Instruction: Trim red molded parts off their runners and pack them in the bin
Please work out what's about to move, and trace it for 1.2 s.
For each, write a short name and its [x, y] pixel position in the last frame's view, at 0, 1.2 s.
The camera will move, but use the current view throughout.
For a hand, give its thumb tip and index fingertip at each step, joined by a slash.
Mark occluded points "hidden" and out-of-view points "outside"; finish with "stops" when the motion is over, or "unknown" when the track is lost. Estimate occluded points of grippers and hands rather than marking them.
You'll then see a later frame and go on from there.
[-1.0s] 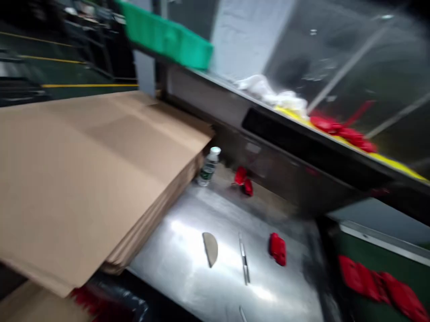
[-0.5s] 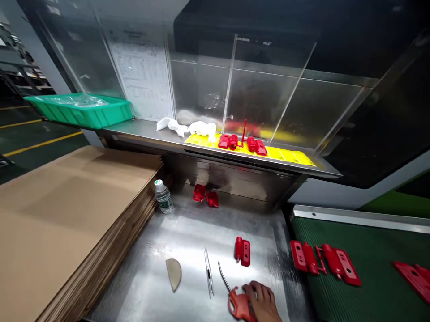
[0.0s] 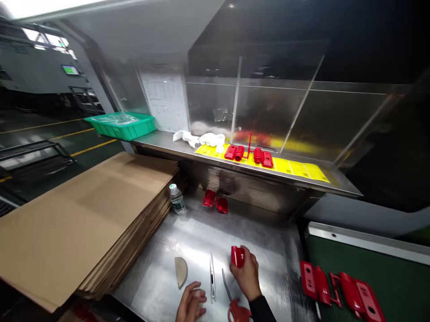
red molded hinge part: [237, 257] [141, 310]
slim metal utility knife: [212, 278] [183, 288]
right hand: [231, 263]/[238, 248] [145, 294]/[157, 277]

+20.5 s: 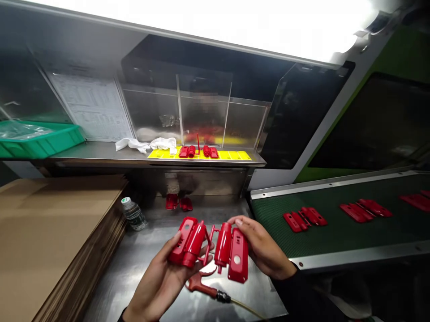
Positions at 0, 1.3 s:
red molded hinge part with pin: [188, 242] [164, 273]
red molded hinge part with socket: [232, 251] [217, 254]
red plastic runner: [210, 245] [196, 269]
left hand: [184, 237]/[196, 228] [146, 273]/[165, 251]
right hand: [238, 221]/[231, 227] [236, 248]/[228, 224]

